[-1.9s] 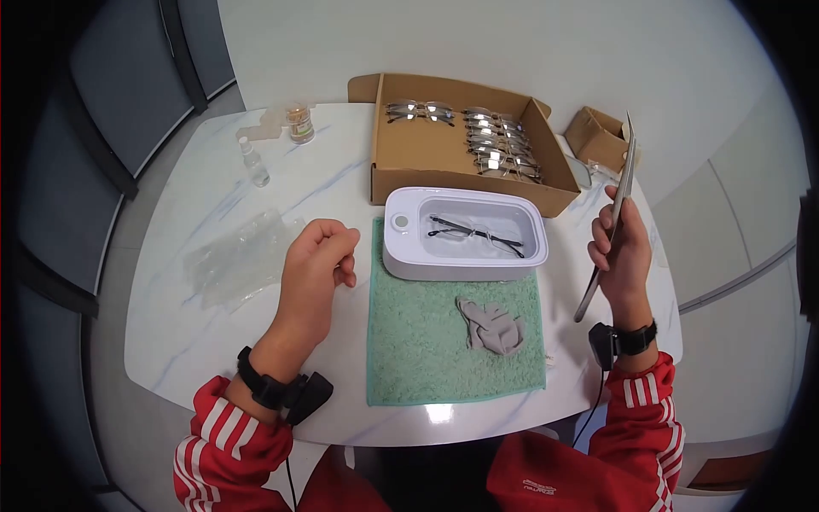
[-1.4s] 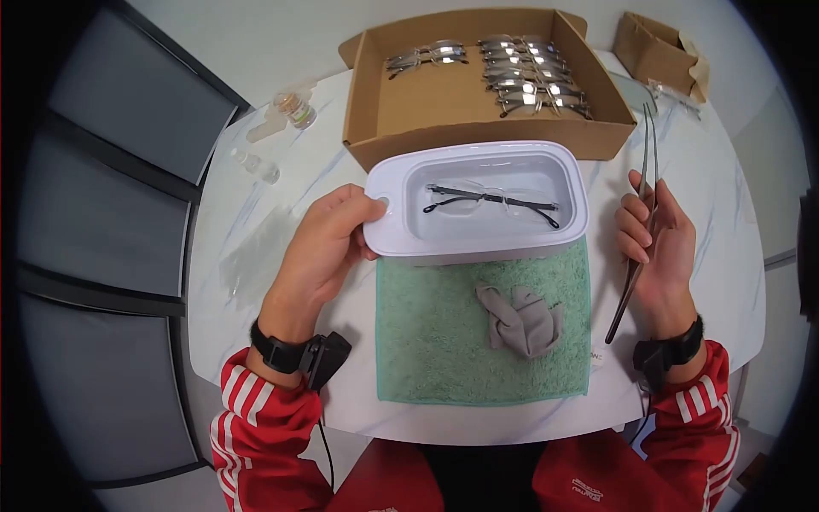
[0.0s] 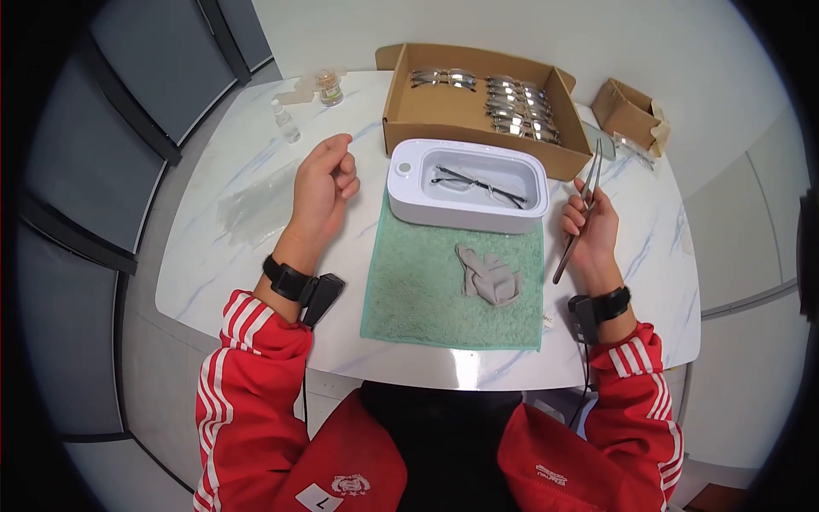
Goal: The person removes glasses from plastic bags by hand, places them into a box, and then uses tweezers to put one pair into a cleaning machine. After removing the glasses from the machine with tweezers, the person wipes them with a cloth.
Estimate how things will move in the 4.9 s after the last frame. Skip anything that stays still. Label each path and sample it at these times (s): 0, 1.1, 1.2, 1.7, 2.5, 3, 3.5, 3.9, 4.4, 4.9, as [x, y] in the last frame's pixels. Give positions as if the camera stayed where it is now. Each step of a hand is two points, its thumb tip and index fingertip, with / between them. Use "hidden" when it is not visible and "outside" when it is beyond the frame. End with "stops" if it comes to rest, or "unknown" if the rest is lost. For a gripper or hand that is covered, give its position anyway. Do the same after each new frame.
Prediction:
long metal tweezers: [582, 211] [596, 199] [593, 200] [588, 205] [568, 189] [568, 194] [575, 199] [572, 180] [575, 183] [578, 176]
rimless glasses with black arms: [479, 187] [479, 187] [479, 187] [479, 187] [479, 187] [479, 187] [476, 183] [473, 162] [473, 152] [487, 145]
left hand: [340, 141]/[351, 139] [344, 152]/[352, 152] [345, 152]/[352, 154] [347, 154]/[353, 157] [356, 150]/[360, 156] [400, 162]/[391, 165] [365, 161]/[364, 168] [355, 159]/[354, 168] stops
right hand: [596, 189]/[578, 181] [608, 185]/[587, 176] [606, 186]/[585, 176] [601, 187]/[580, 178] [578, 202]/[576, 176] [571, 213]/[570, 184] [563, 209]/[565, 183] [579, 196]/[569, 169] [586, 198]/[568, 167] [600, 194]/[583, 162]

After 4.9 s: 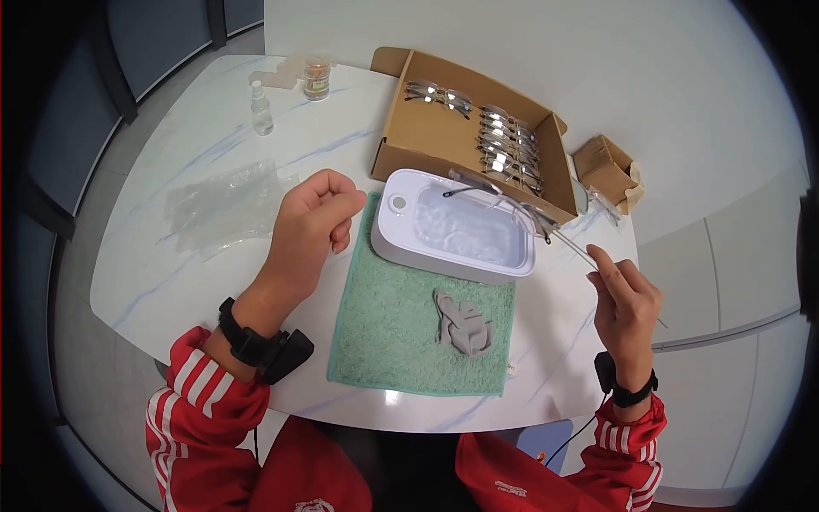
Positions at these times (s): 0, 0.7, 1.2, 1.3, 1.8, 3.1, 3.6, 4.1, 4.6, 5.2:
long metal tweezers: [585, 257] [546, 120] [516, 112] [517, 113] [611, 178] [620, 177] [590, 243] [663, 192] [594, 263] [581, 265]
rimless glasses with black arms: [502, 204] [442, 97] [439, 105] stops
rimless glasses with black arms: [512, 175] [512, 175] [512, 175] [512, 175] [512, 175] [521, 166] [477, 228] [465, 240] stops
left hand: [357, 195]/[350, 204] [355, 190]/[347, 199] [362, 201]/[353, 205] [362, 200]/[353, 204] [374, 206]/[364, 211] [377, 210]/[368, 215] [376, 210]/[367, 218] [376, 205]/[368, 211] [405, 201]/[393, 203] [411, 210]/[405, 212]
right hand: [598, 275]/[597, 248] [558, 136]/[553, 120] [507, 118]/[501, 104] [506, 119]/[502, 101] [600, 184]/[594, 168] [609, 183]/[603, 170] [592, 261]/[581, 229] [653, 233]/[644, 207] [615, 247]/[596, 235] [596, 251]/[579, 243]

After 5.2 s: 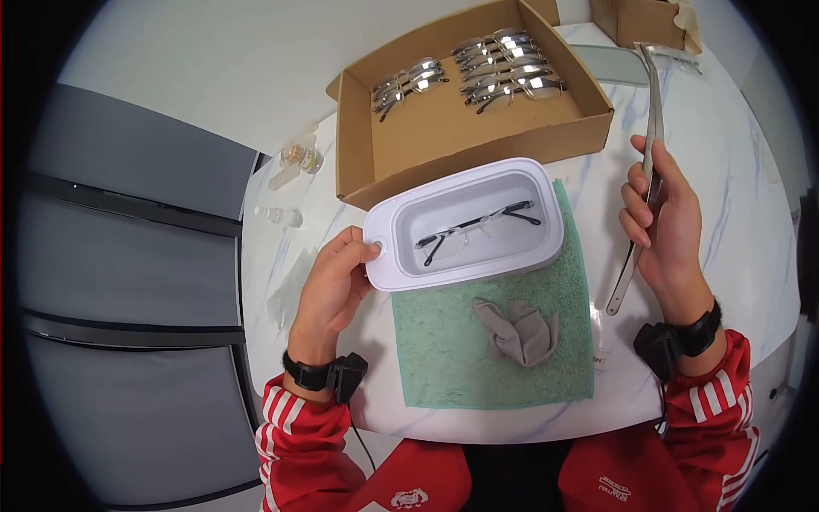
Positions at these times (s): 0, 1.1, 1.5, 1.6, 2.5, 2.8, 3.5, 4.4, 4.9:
long metal tweezers: [650, 179] [638, 183] [637, 186] [636, 185] [622, 117] [627, 192] [616, 185] [603, 197] [608, 186]
left hand: [374, 241]/[369, 247] [314, 248]/[321, 240] [318, 258]/[321, 240] [318, 258]/[319, 241] [316, 256]/[320, 240] [319, 254]/[326, 238] [320, 253]/[330, 236] unknown
right hand: [659, 146]/[633, 144] [643, 147]/[620, 147] [643, 147]/[621, 149] [643, 147]/[621, 149] [622, 145]/[604, 107] [639, 218]/[622, 171] [649, 206]/[633, 169] [626, 214]/[609, 172] [628, 200]/[624, 161]

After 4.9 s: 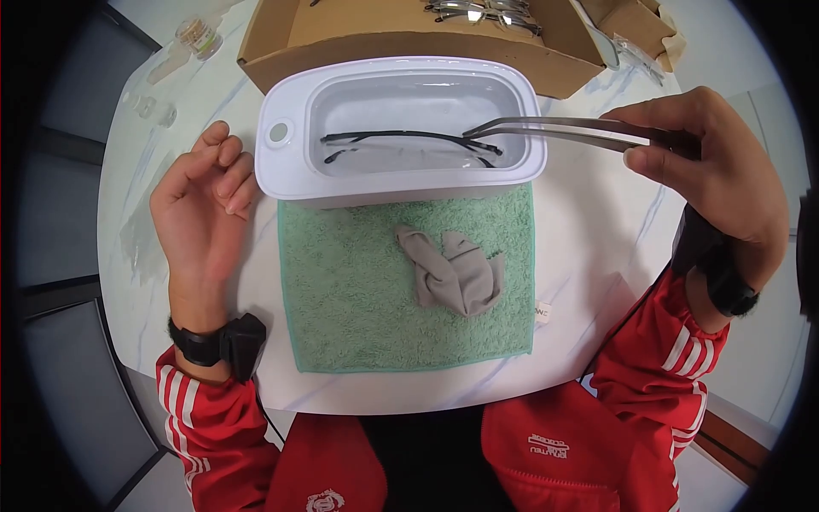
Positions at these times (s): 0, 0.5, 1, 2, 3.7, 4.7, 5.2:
long metal tweezers: [617, 134] [620, 137] [618, 134] [611, 148] [593, 149] [623, 133] [656, 150]
right hand: [639, 155]/[637, 120] [646, 158]/[651, 125] [643, 164]/[630, 126] [641, 189]/[624, 131] [626, 179]/[606, 129] [635, 153]/[625, 110] [651, 160]/[647, 121]

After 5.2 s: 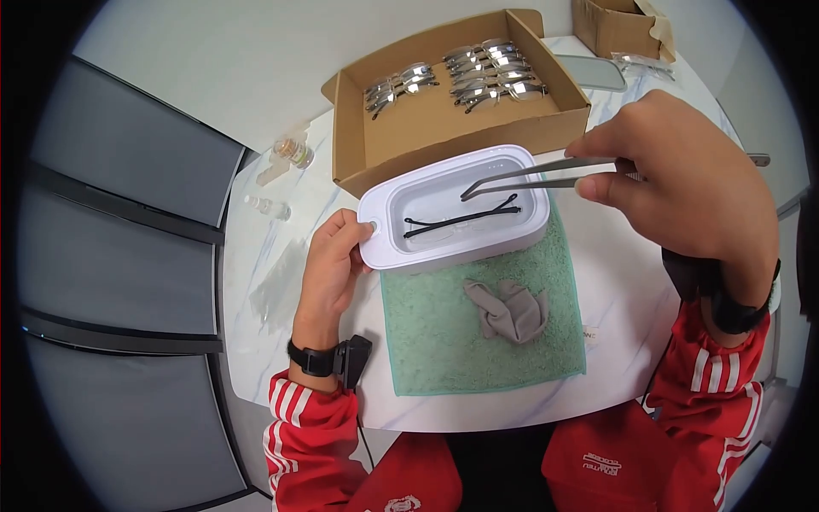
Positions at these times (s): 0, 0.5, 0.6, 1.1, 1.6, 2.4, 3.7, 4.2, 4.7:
long metal tweezers: [608, 169] [566, 181] [556, 183] [543, 198] [548, 199] [555, 202] [546, 186] [539, 185] [537, 176]
rimless glasses with black arms: [462, 220] [462, 220] [462, 220] [462, 226] [462, 220] [469, 226] [470, 222] [457, 214] [455, 203]
left hand: [365, 221]/[355, 238] [311, 231]/[316, 246] [309, 233]/[315, 248] [307, 234]/[314, 249] [293, 236]/[301, 249] [287, 241]/[297, 251] [296, 237]/[303, 252] [296, 238]/[304, 251] unknown
right hand: [602, 180]/[595, 148] [583, 200]/[566, 157] [577, 204]/[559, 157] [572, 218]/[554, 179] [579, 218]/[542, 178] [583, 217]/[554, 183] [570, 203]/[537, 168] [568, 204]/[547, 163] [569, 196]/[537, 156]

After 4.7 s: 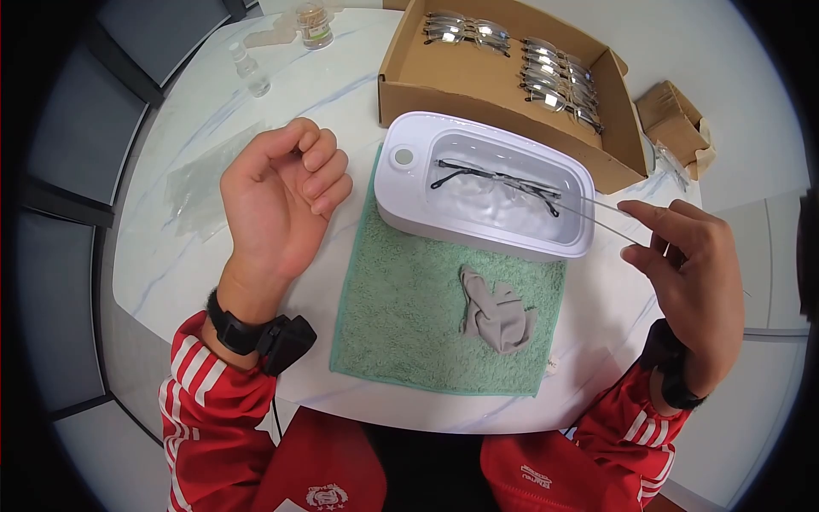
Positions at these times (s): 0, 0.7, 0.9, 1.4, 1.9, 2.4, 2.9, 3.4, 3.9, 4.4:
long metal tweezers: [621, 224] [618, 230] [622, 219] [648, 229] [698, 223] [641, 181] [647, 197] [646, 224] [631, 226] [628, 227]
small gray cleaning cloth: [496, 312] [496, 312] [496, 312] [496, 312] [496, 312] [479, 320] [453, 365] stops
right hand: [637, 259]/[634, 210] [634, 262]/[632, 214] [640, 253]/[636, 205] [655, 259]/[657, 209] [682, 244]/[690, 208] [688, 335]/[693, 315] [646, 212]/[654, 169] [657, 255]/[659, 219] [654, 264]/[654, 215] [652, 264]/[649, 214]

